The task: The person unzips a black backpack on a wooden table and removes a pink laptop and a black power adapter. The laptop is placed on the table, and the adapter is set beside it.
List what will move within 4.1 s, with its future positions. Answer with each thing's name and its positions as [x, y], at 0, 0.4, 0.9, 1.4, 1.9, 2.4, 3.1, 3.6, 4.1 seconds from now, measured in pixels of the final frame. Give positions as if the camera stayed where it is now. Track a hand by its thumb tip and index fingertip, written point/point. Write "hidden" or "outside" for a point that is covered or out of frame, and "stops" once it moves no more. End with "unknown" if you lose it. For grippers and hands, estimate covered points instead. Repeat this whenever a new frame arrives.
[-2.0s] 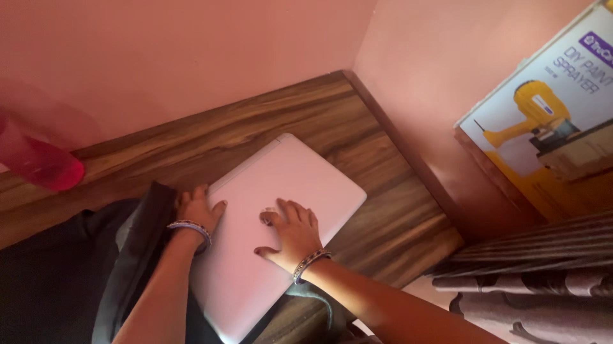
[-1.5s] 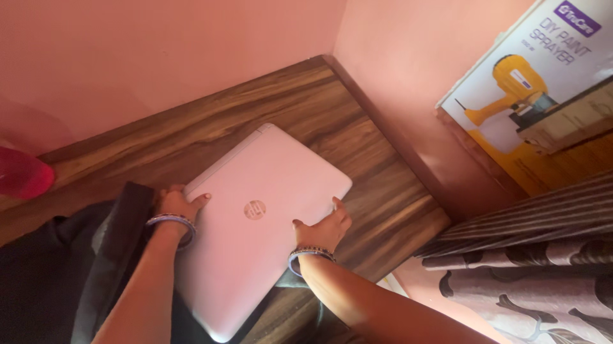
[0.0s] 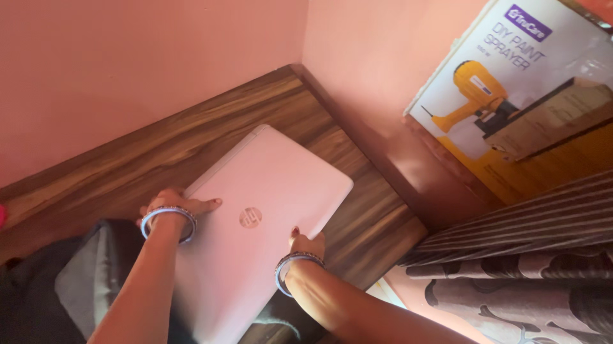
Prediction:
pink HP laptop: [251, 225] [272, 198] [278, 192] [273, 185] [266, 179] [264, 180] [266, 171] [271, 160] [276, 158]
left hand: [219, 206]/[184, 199] [261, 170]/[226, 157] [266, 165]/[236, 150] [260, 162]/[232, 145] [254, 155]/[227, 136] [252, 158]/[225, 138] [255, 170]/[236, 149] [257, 240]/[216, 199] [227, 262]/[202, 216]
right hand: [296, 231]/[310, 231] [321, 208]/[334, 208] [323, 205]/[340, 217] [315, 198]/[329, 212] [302, 195]/[314, 208] [299, 193]/[310, 205] [299, 193]/[306, 203] [285, 199]/[283, 208] [263, 210]/[262, 216]

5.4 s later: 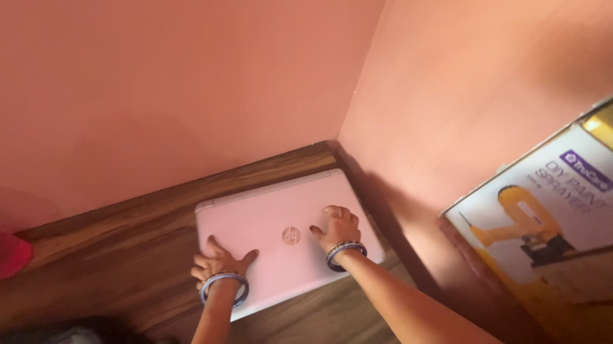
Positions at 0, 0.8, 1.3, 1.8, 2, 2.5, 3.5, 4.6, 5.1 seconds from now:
pink HP laptop: [287, 239] [286, 237] [262, 245] [249, 245] [249, 245] [246, 244] [231, 239] [229, 236] [231, 244]
left hand: [258, 255]/[208, 236] [249, 245]/[190, 246] [220, 257]/[161, 271] [208, 260]/[148, 275] [205, 261]/[147, 269] [196, 261]/[143, 270] [179, 258]/[129, 249] [219, 242]/[195, 206] [216, 262]/[196, 237]
right hand: [311, 230]/[326, 211] [315, 222]/[345, 185] [294, 227]/[326, 186] [286, 225]/[319, 192] [284, 225]/[317, 192] [281, 225]/[315, 193] [268, 216]/[290, 179] [245, 235]/[234, 195] [238, 271]/[220, 238]

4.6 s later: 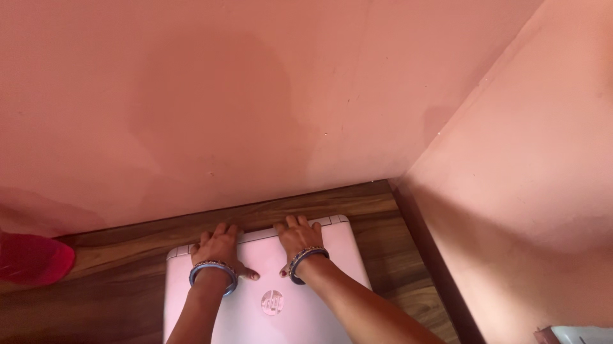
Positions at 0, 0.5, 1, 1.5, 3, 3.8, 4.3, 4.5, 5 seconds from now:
pink HP laptop: [268, 291] [269, 308] [278, 316] stops
left hand: [254, 283]/[236, 233] [247, 309]/[231, 272] outside outside outside unknown
right hand: [284, 279]/[279, 227] [270, 325]/[256, 279] outside outside outside outside outside outside outside

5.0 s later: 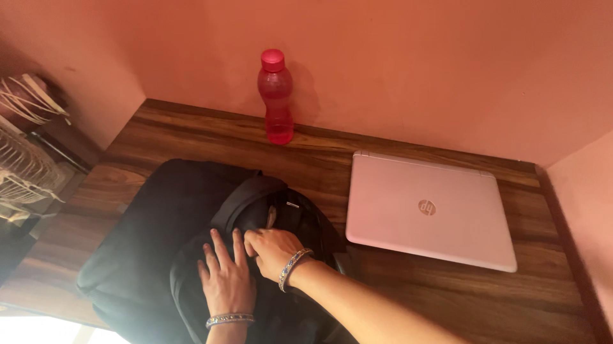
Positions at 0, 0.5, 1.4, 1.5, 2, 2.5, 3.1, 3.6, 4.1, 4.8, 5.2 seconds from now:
black backpack: [206, 253] [208, 253] [204, 252] [201, 252] [194, 253] [201, 251] [199, 253] [206, 249] [215, 250] [227, 255] [219, 256]
black power adapter with cable: hidden hidden hidden hidden hidden hidden hidden hidden [234, 259] [255, 256] [235, 261]
left hand: [241, 270]/[234, 229] [205, 253]/[224, 237] [195, 284]/[199, 227] [193, 282]/[199, 225] [182, 282]/[194, 221] [184, 279]/[193, 218] [185, 278]/[193, 219] [176, 278]/[192, 219] [171, 273]/[192, 212] [184, 270]/[199, 217] [204, 273]/[198, 214]
right hand: [257, 256]/[252, 251] [271, 291]/[249, 264] [229, 290]/[219, 260] [217, 296]/[209, 264] [189, 289]/[182, 260] [200, 273]/[189, 257] [221, 288]/[217, 274] [235, 283]/[228, 272] [257, 281]/[253, 273] [249, 278]/[270, 240] [232, 292]/[254, 240]

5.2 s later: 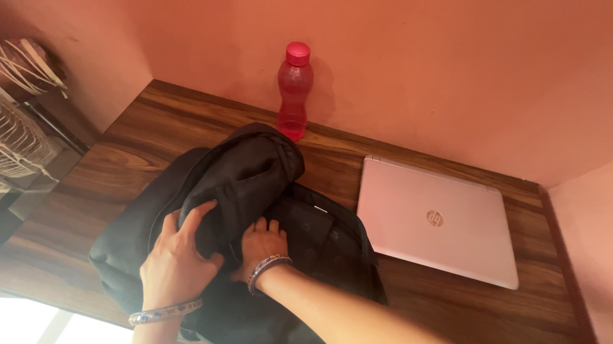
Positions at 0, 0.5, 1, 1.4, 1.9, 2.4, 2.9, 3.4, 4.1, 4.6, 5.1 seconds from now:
black power adapter with cable: [239, 251] [247, 249] [246, 246] [254, 247] [250, 245] [246, 243] [246, 242] [250, 242] [262, 247] [270, 251] [277, 256]
right hand: [235, 282]/[259, 231] [243, 267]/[262, 229] [248, 267]/[261, 230] [265, 267]/[270, 233] [230, 270]/[267, 228] [241, 259]/[263, 246] [246, 263]/[264, 244] [252, 265]/[269, 236] [267, 275]/[271, 233] [277, 277]/[281, 239] [280, 284]/[286, 244]

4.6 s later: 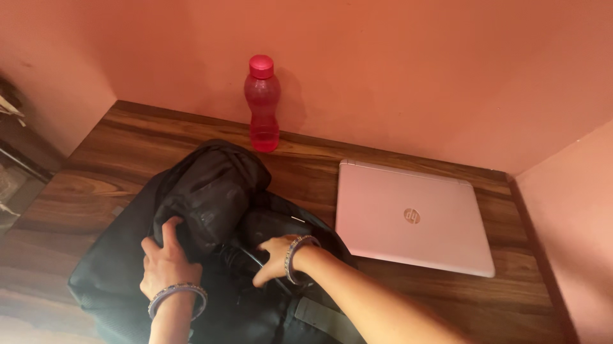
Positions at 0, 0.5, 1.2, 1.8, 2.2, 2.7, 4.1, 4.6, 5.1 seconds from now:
black power adapter with cable: [253, 262] [260, 266] [270, 271] [270, 274] [273, 274] [280, 278] [289, 284] [295, 280] [300, 278]
left hand: [191, 270]/[178, 220] [200, 269]/[186, 222] [223, 265]/[197, 227] [228, 267]/[207, 233] [231, 286]/[213, 232] [231, 273]/[216, 231] [265, 246]/[239, 265] [268, 253]/[252, 278] [279, 255]/[262, 274]
right hand: [262, 287]/[263, 247] [265, 293]/[268, 252] [263, 291]/[274, 253] [262, 291]/[275, 253] [264, 289]/[276, 255] [269, 288]/[279, 264] [271, 284]/[290, 268] [280, 290]/[299, 273] [293, 288]/[305, 260]

